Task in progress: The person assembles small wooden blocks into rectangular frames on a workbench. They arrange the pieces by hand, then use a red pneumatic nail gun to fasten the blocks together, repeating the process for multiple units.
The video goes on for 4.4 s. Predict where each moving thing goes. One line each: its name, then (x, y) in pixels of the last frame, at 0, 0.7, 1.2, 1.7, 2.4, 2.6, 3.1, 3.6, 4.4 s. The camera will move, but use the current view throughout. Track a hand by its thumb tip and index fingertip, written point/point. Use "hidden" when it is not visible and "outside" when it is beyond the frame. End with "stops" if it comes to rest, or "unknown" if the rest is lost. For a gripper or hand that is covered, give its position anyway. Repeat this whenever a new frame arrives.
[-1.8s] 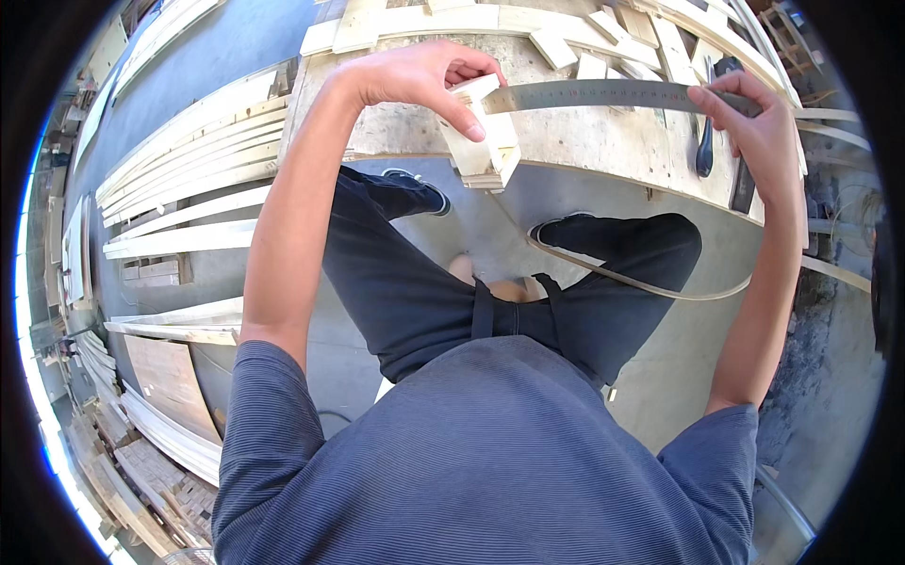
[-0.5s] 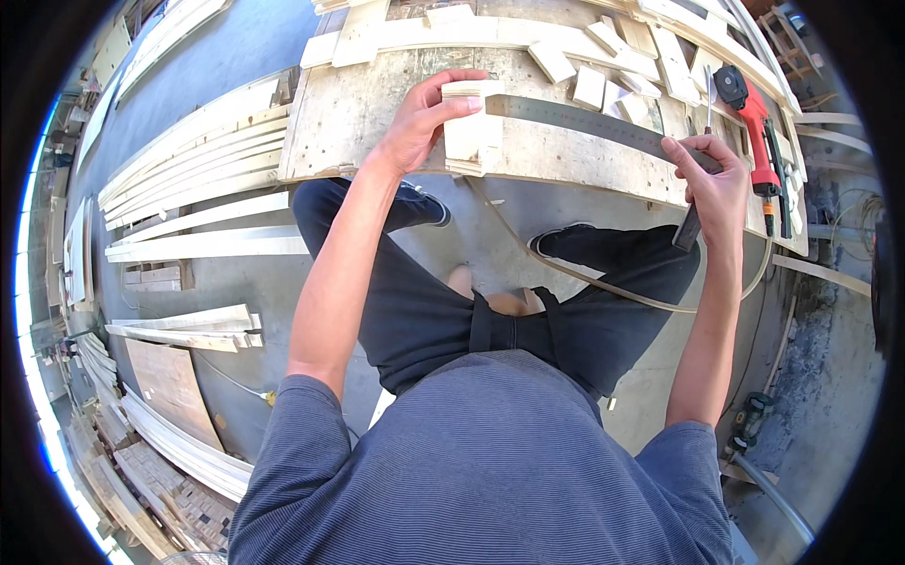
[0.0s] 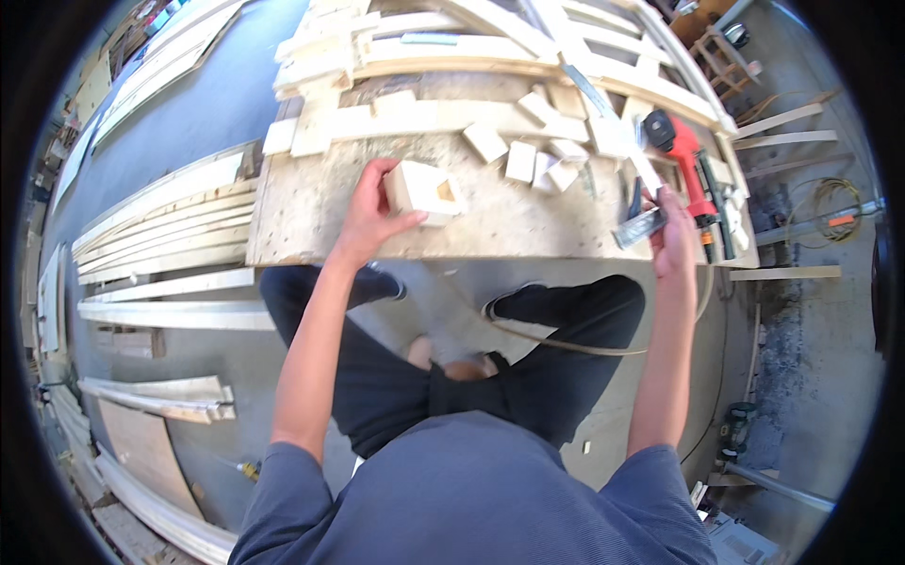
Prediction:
metal try square: (622, 141) (621, 108) stops
small open wooden box frame: (424, 194) (440, 201) (461, 205) (462, 209) (462, 202) (461, 203) (459, 201) (456, 198) (458, 189)
left hand: (424, 213)/(404, 165) (424, 233)/(417, 177) (441, 234)/(438, 180) (440, 235)/(439, 184) (446, 232)/(436, 176) (439, 230)/(431, 177) (436, 231)/(428, 170) (439, 224)/(426, 172) (449, 213)/(428, 166)
right hand: (664, 186)/(656, 178) (634, 138)/(639, 127) (479, 242)/(478, 173) (486, 235)/(481, 182) (479, 234)/(481, 179) (476, 233)/(477, 179) (473, 231)/(476, 180) (533, 200)/(542, 180) (529, 199)/(533, 184)

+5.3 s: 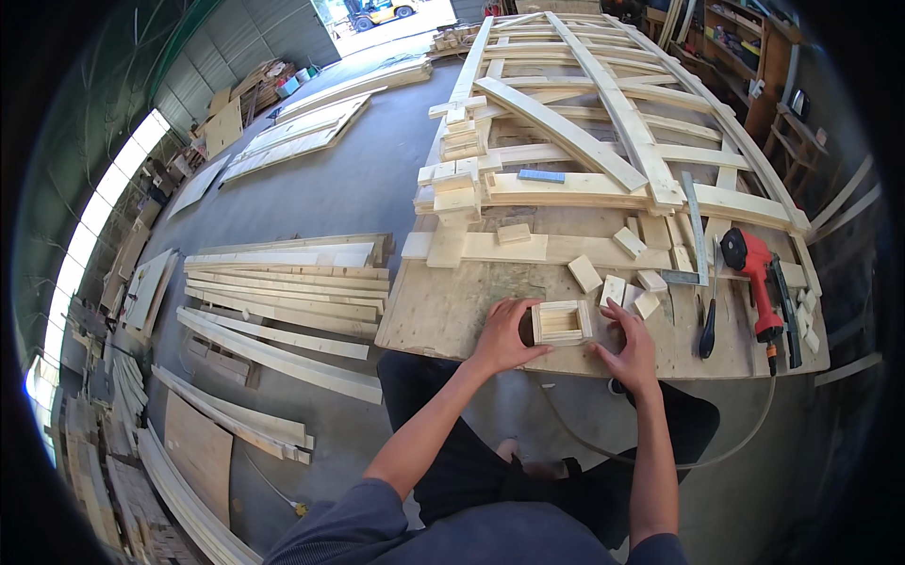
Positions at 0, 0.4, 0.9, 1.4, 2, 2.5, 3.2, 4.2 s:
small open wooden box frame: (561, 322) (559, 324) (559, 324) (559, 324) (559, 324) (554, 322) (615, 354) (475, 274)
stepped wooden block assembly: (458, 167) (458, 167) (464, 156) (463, 157) (429, 207) (463, 293) (499, 283) (507, 284)
left hand: (549, 348)/(539, 299) (528, 312)/(503, 270) (487, 210)/(435, 197) (451, 200)/(402, 186) (373, 240)/(355, 222) (401, 348)/(382, 310) (443, 333)/(421, 286) (430, 316)/(397, 260)
right hand: (593, 349)/(610, 300) (591, 350)/(605, 304) (594, 346)/(608, 305) (593, 346)/(606, 307) (590, 347)/(602, 307) (568, 354)/(578, 298) (625, 361)/(646, 320) (491, 300)/(447, 255)

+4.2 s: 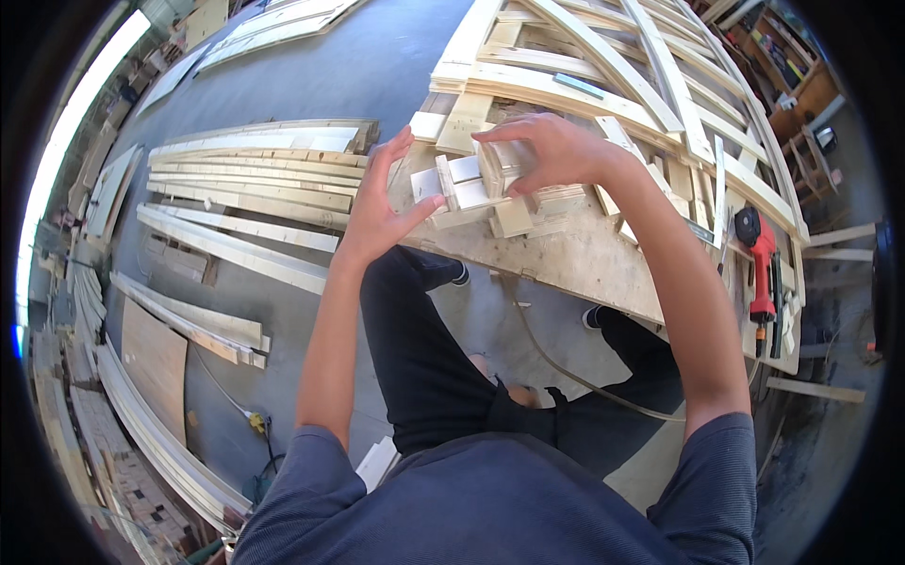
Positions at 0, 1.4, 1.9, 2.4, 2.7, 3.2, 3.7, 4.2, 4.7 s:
left hand: (442, 204)/(411, 131) (514, 180)/(503, 129) (512, 185)/(509, 134) (509, 182)/(510, 134) (507, 181)/(508, 133) (505, 180)/(508, 132) (497, 177)/(491, 132) (486, 167)/(492, 138) (499, 170)/(495, 145)
right hand: (517, 197)/(474, 137) (633, 250)/(642, 235) (631, 251)/(639, 236) (631, 251)/(639, 235) (631, 251)/(639, 234) (632, 252)/(640, 234) (630, 250)/(638, 234) (741, 251)/(753, 246) (749, 259)/(751, 269)

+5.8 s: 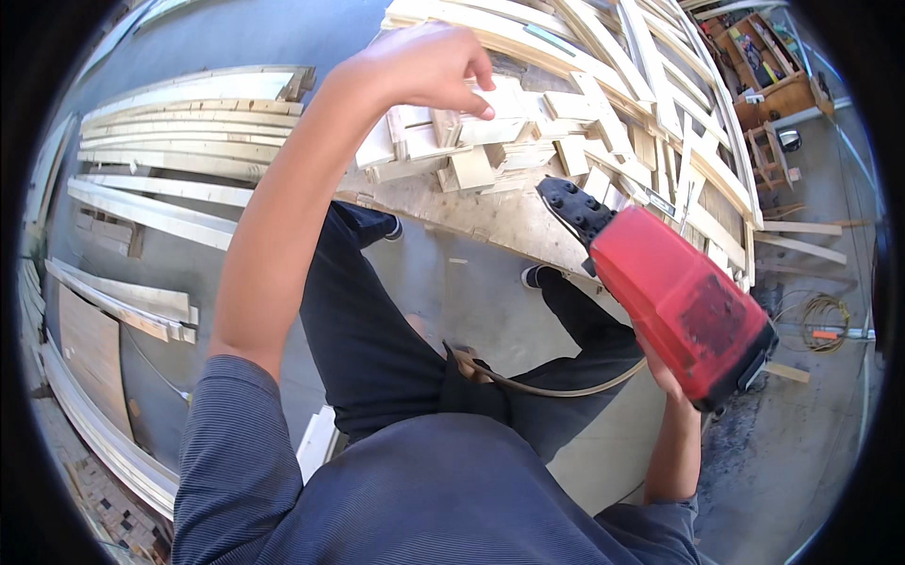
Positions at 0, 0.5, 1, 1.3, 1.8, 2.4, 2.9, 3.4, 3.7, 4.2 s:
red pneumatic nail gun: (667, 299) (662, 263) (639, 240) (636, 232) (634, 232) (635, 225) (636, 222) (638, 217) (639, 217) (655, 223)
left hand: (482, 115)/(474, 85) (489, 121)/(481, 89) (478, 115)/(470, 92) (473, 115)/(468, 96) (477, 120)/(475, 95) (482, 107)/(455, 98) (486, 110)/(467, 97) (485, 125)/(472, 97) (475, 133)/(474, 99) (457, 148)/(483, 88)
right hand: (654, 320)/(656, 306) (622, 283)/(625, 290) (602, 263)/(599, 278) (595, 256)/(596, 271) (596, 257)/(597, 276) (589, 251)/(592, 256) (594, 248)/(590, 255) (597, 242)/(588, 234) (602, 240)/(605, 260) (617, 246)/(622, 262)

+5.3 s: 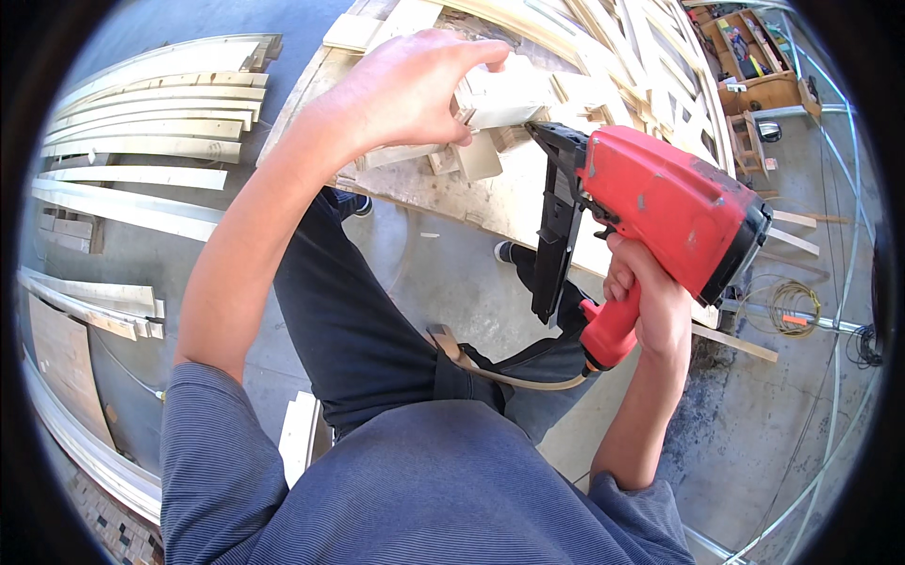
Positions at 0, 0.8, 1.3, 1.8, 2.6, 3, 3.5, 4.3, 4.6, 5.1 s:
red pneumatic nail gun: (656, 213) (659, 212) (659, 211) (656, 213) (646, 207) (772, 289) (709, 270) (647, 218) stops
left hand: (461, 129)/(496, 60) (459, 120)/(502, 69) (457, 126)/(496, 77) (457, 127)/(494, 77) stops
right hand: (615, 235)/(618, 246) (619, 232)/(621, 244) (620, 231)/(604, 221) (617, 230)/(601, 224) (603, 249)/(609, 243) (738, 315)/(724, 289) (662, 297)/(654, 324) (604, 260)/(601, 279) (606, 257)/(602, 281) (611, 258)/(601, 260)

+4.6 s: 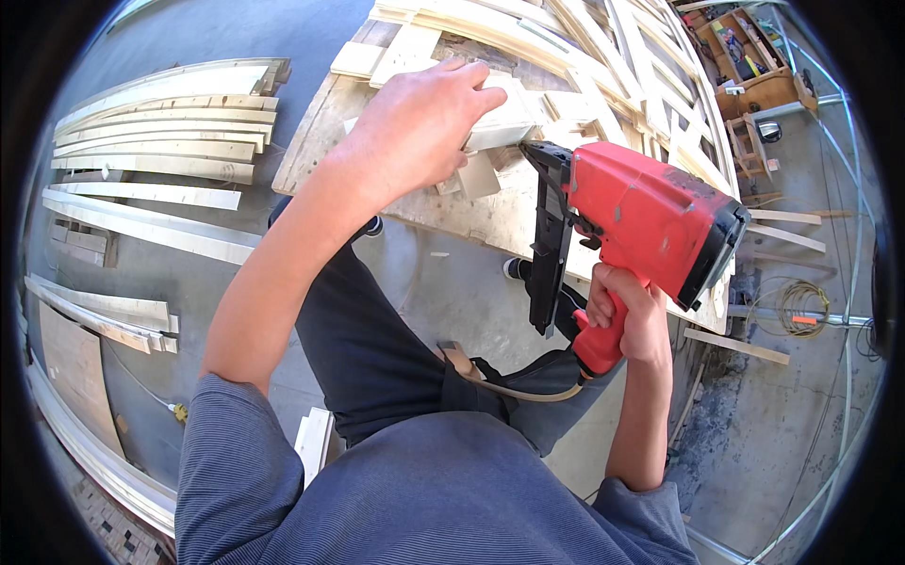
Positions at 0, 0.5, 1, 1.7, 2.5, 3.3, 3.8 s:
small open wooden box frame: (496, 117) (495, 117) (495, 115) (495, 117) (479, 108) stops
red pneumatic nail gun: (639, 225) (642, 222) (643, 220) (705, 257) (693, 297) (587, 239) (582, 239)
left hand: (456, 149)/(484, 103) (457, 149)/(484, 105) (456, 151)/(485, 103) (456, 154)/(485, 101) (486, 119)/(483, 80) (426, 91)/(447, 101) (421, 84)/(454, 103)
right hand: (600, 266)/(598, 288) (605, 266)/(596, 269) (607, 263)/(584, 241) (666, 288)/(655, 304) (656, 318)/(643, 334) (539, 287)/(543, 306) (526, 286)/(531, 303)

